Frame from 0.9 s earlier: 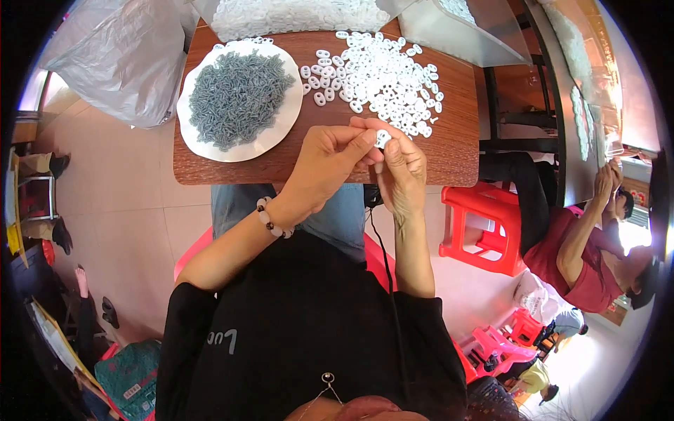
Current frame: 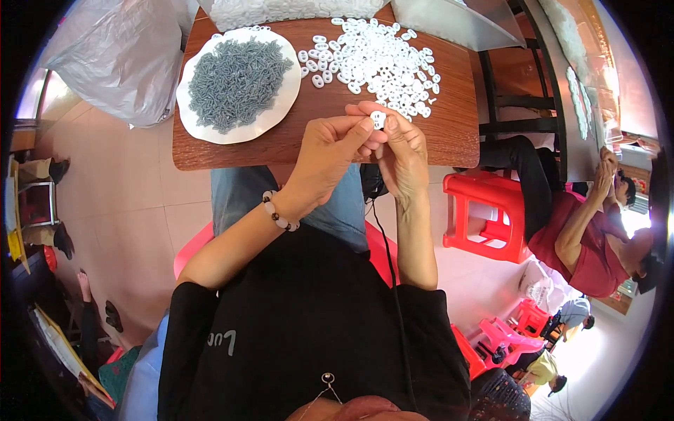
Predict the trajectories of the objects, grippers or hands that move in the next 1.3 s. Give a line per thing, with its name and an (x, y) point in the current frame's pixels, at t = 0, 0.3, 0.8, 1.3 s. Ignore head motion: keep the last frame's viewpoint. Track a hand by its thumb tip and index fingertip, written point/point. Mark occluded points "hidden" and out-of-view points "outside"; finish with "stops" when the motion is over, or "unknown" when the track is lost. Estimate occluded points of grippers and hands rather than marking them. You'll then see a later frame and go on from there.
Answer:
small white oval plastic piece: (378, 120) (372, 118) (368, 120) (363, 127)
left hand: (371, 124)/(383, 134) (369, 123)/(381, 134) (364, 130)/(371, 130) (358, 134)/(365, 136)
right hand: (397, 115)/(365, 106) (391, 113)/(360, 106) (383, 116)/(354, 110) (376, 123)/(349, 117)

